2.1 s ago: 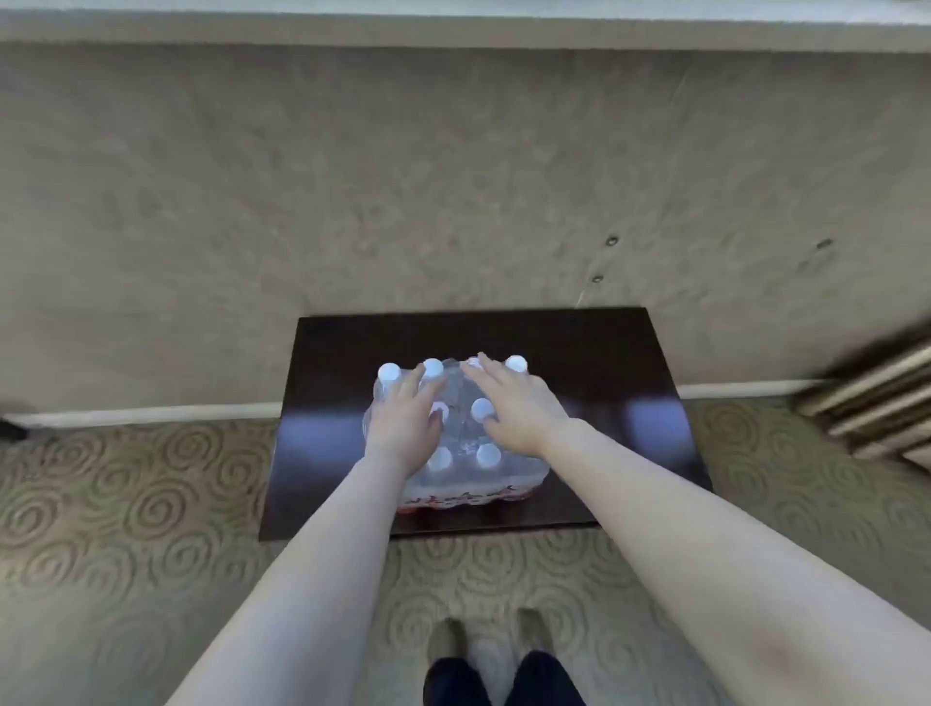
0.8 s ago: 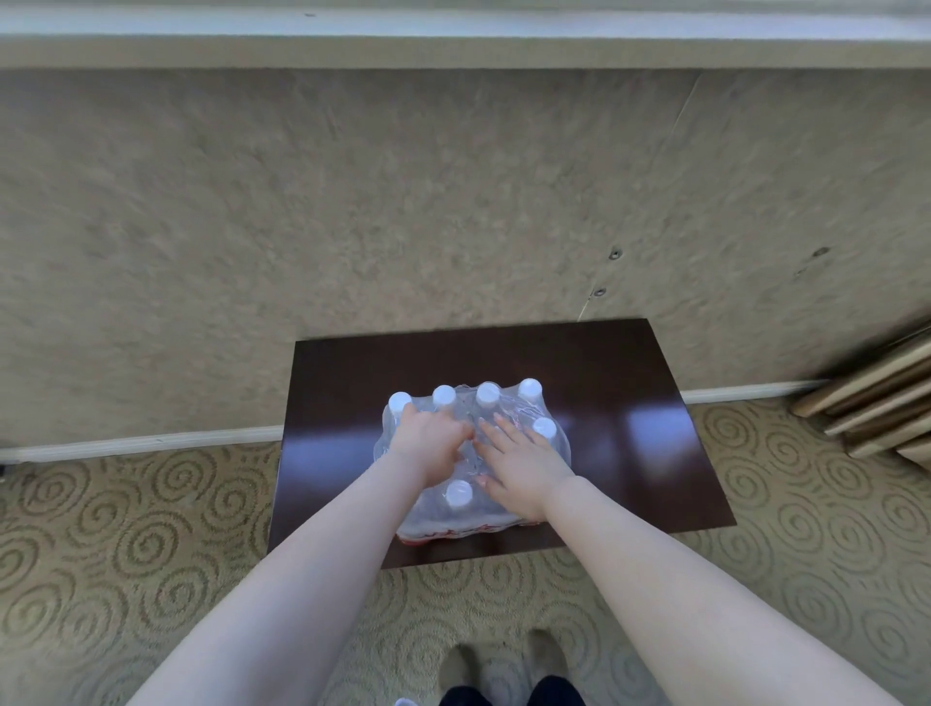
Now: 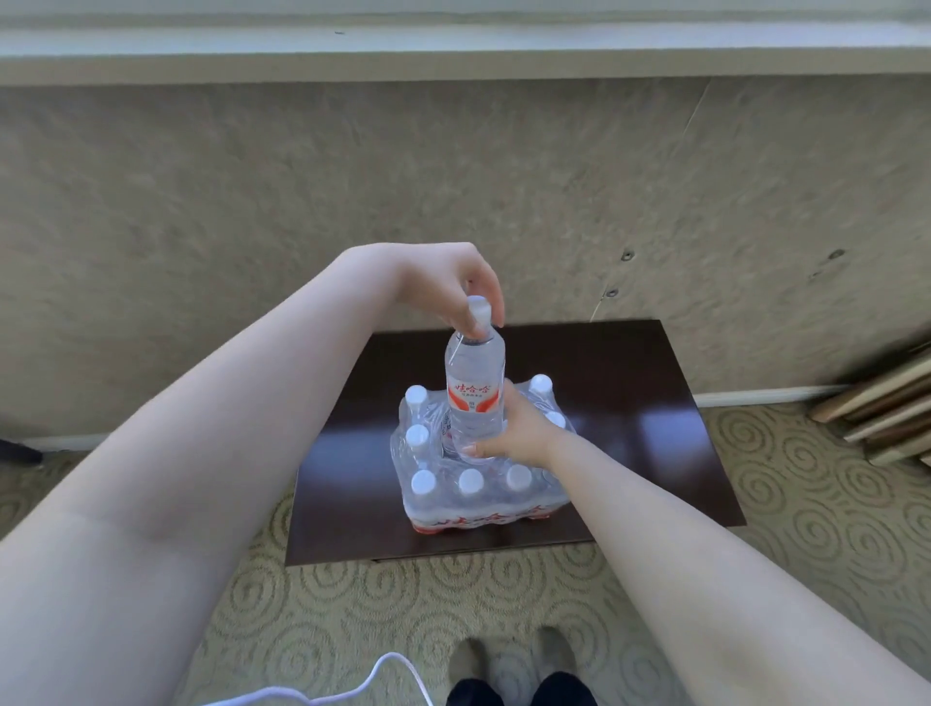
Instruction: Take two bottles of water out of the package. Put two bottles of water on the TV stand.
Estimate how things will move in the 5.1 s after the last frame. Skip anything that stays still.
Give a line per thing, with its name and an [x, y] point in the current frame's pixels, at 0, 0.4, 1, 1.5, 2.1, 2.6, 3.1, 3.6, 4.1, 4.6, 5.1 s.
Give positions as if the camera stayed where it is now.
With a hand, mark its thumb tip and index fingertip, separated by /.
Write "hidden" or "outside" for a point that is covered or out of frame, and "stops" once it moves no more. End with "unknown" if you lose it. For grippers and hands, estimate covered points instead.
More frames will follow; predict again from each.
clear water bottle with red and white label: [474, 381] [481, 368] [462, 369] [447, 381] [460, 388] [466, 384] [469, 376] [450, 351] [359, 332] [174, 483] outside
clear water bottle with red and white label: [511, 437] [511, 437] [511, 437] [502, 440] [532, 335] [545, 342] [543, 335] [527, 333] [442, 338] [276, 448] outside
left hand: [488, 332]/[502, 326] [499, 307]/[488, 241] [485, 418]/[489, 382] [470, 428]/[474, 395] [487, 425]/[500, 404] [494, 422]/[504, 401] [496, 420]/[501, 388] [480, 394]/[480, 351] [412, 370]/[404, 324] [211, 499]/[212, 448] outside
right hand: [465, 449]/[469, 390] [463, 436]/[459, 388] [532, 430]/[507, 412] [506, 439]/[507, 431] [554, 250]/[553, 264] [533, 304]/[538, 296] [506, 358]/[541, 315] [490, 346]/[500, 325] [432, 310]/[396, 337] [235, 456]/[212, 452] outside

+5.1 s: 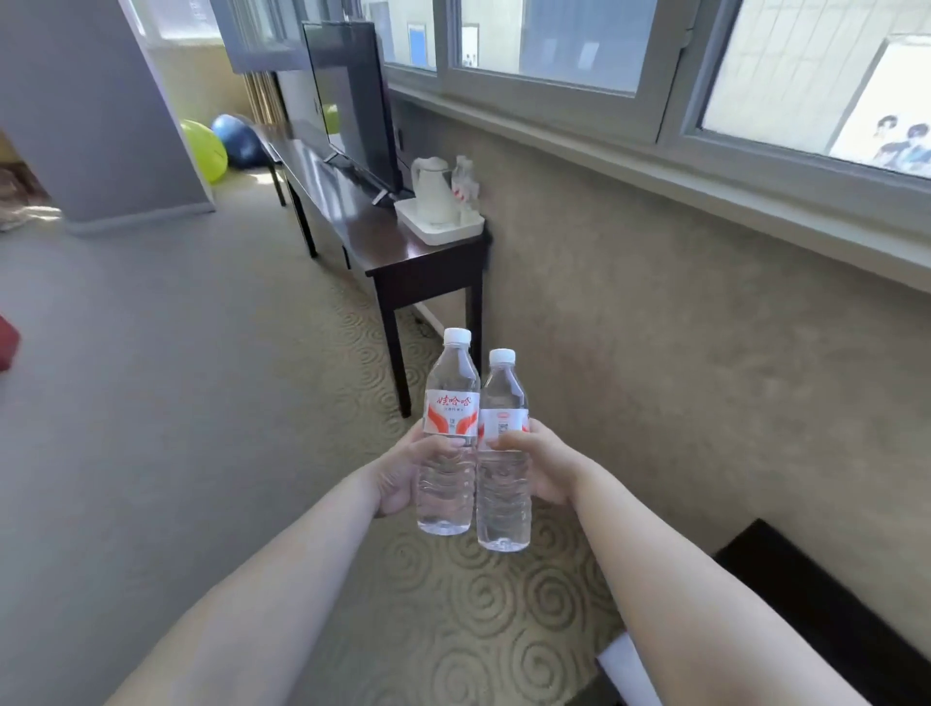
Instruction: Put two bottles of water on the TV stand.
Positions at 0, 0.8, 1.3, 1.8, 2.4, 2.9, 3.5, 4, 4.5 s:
clear water bottle with red and white label: [449, 434] [327, 218] [333, 179] [348, 165] [368, 160] stops
clear water bottle with red and white label: [503, 453] [361, 231] [359, 196] [366, 177] [382, 176] stops
left hand: [462, 450]/[472, 422] [338, 231]/[349, 237] [342, 193]/[354, 199] [355, 178]/[372, 187] [370, 176]/[390, 183] [363, 189]/[385, 187] [362, 192]/[385, 188] [363, 194]/[385, 188] [361, 216]/[359, 216]
right hand: [487, 447]/[479, 428] [350, 233]/[364, 233] [352, 199]/[368, 201] [362, 181]/[383, 186] [379, 183]/[398, 186] [372, 188]/[396, 187] [371, 194]/[392, 184] [371, 193]/[394, 187] [382, 199]/[398, 196]

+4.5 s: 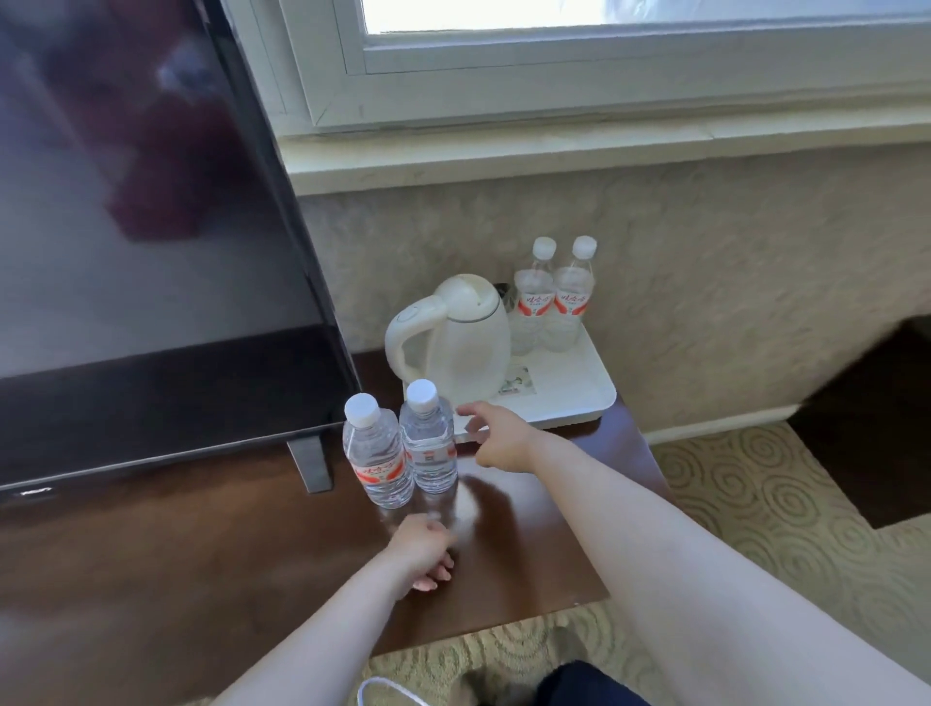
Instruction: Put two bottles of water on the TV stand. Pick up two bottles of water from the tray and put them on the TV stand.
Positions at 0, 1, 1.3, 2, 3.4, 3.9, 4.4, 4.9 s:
clear water bottle with red and white label: [532, 296] [536, 293] [532, 297] [550, 278] [465, 560] [407, 560] [408, 571] [404, 571]
clear water bottle with red and white label: [570, 294] [570, 294] [568, 295] [595, 265] [523, 539] [464, 534] stops
left hand: [454, 534]/[451, 542] [548, 292]/[529, 240] [545, 289]/[530, 243] [565, 281]/[553, 243] [492, 580]/[473, 501] [423, 574]/[420, 498] [437, 611]/[414, 501] [366, 462]/[334, 393]
right hand: [482, 454]/[459, 414] [598, 310]/[602, 275] [571, 301]/[579, 257] [587, 277]/[597, 236] [521, 564]/[519, 490] [458, 566]/[451, 484] [455, 580]/[449, 481] [499, 460]/[488, 389]

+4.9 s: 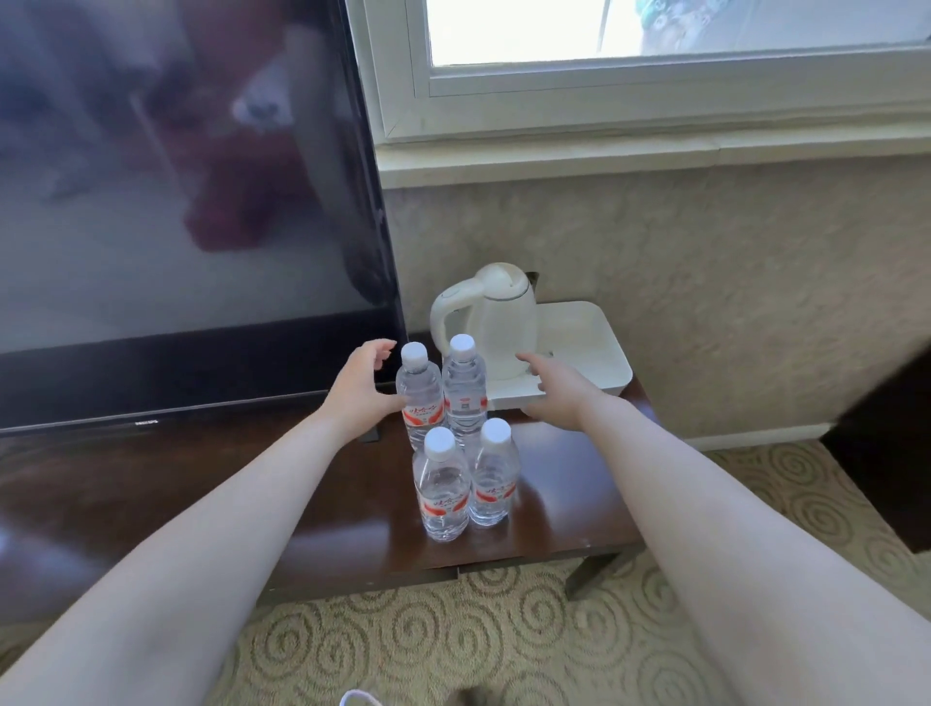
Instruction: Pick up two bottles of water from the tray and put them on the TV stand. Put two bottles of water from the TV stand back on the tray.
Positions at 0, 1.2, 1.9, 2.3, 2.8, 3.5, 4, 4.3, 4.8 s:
clear water bottle with red and white label: [420, 395] [504, 329] [590, 301] [570, 300] [560, 292] stops
clear water bottle with red and white label: [464, 390] [553, 321] [623, 298] [604, 297] [594, 286] [596, 284] [593, 282] [594, 282] [598, 289]
left hand: [416, 397]/[392, 344] [513, 342]/[514, 287] [592, 317]/[593, 279] [576, 315]/[566, 281] [564, 297]/[552, 271] [567, 263]/[563, 243] stops
right hand: [525, 406]/[518, 351] [555, 326]/[543, 286] [629, 307]/[615, 274] [609, 308]/[597, 277] [597, 292]/[587, 261] [599, 262]/[582, 244] [582, 255]/[592, 243] [582, 255]/[594, 244] [600, 268]/[582, 249]

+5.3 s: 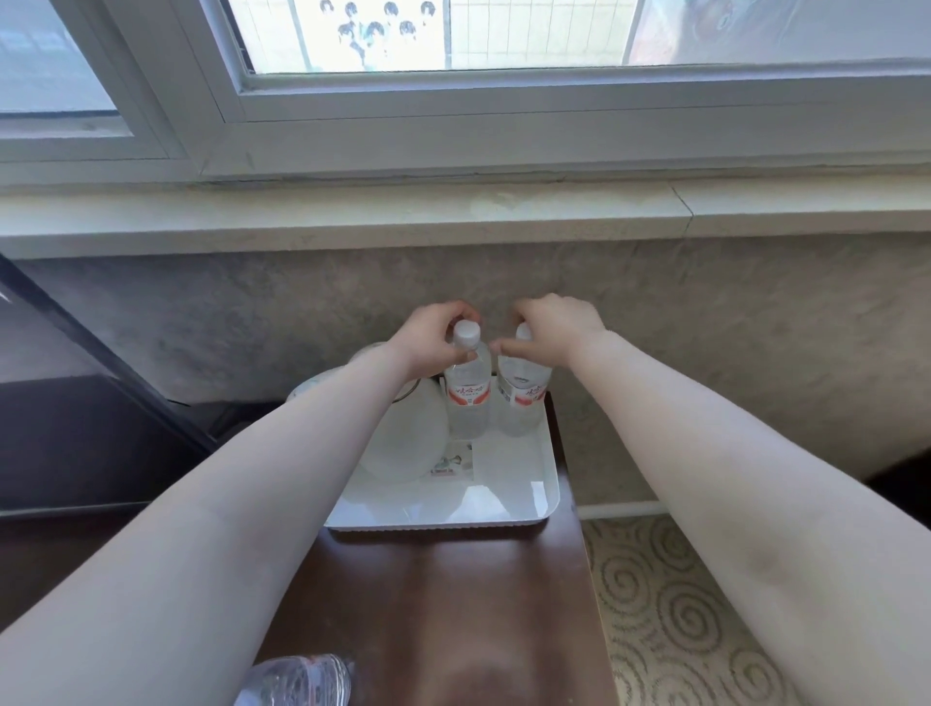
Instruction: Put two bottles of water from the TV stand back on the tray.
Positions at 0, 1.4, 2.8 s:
clear water bottle with red and white label: [521, 383] [509, 366] [512, 367]
left hand: [472, 354]/[473, 325] [467, 335]/[468, 306] [469, 333]/[467, 298]
right hand: [492, 347]/[524, 331] [504, 330]/[506, 310] [509, 330]/[516, 309]

